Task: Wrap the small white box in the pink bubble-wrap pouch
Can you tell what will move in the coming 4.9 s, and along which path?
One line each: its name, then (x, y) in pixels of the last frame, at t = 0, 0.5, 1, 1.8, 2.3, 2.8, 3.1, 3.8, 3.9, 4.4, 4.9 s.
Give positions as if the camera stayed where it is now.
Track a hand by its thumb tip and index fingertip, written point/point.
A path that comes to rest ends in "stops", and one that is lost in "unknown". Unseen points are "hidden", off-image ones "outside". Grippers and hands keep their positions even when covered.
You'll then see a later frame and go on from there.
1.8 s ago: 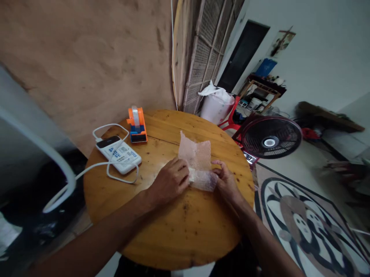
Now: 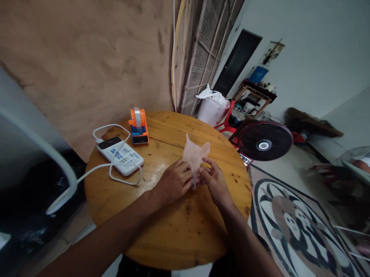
right hand: (199, 168)/(203, 160) (195, 180)/(200, 160) (203, 159)/(191, 154) (191, 145)/(202, 154) (200, 150)/(200, 151) (207, 149)/(208, 154) (208, 153)/(204, 154) (199, 149)/(198, 149) (199, 150)/(197, 149) (200, 154)/(203, 158) (196, 151)/(197, 152)

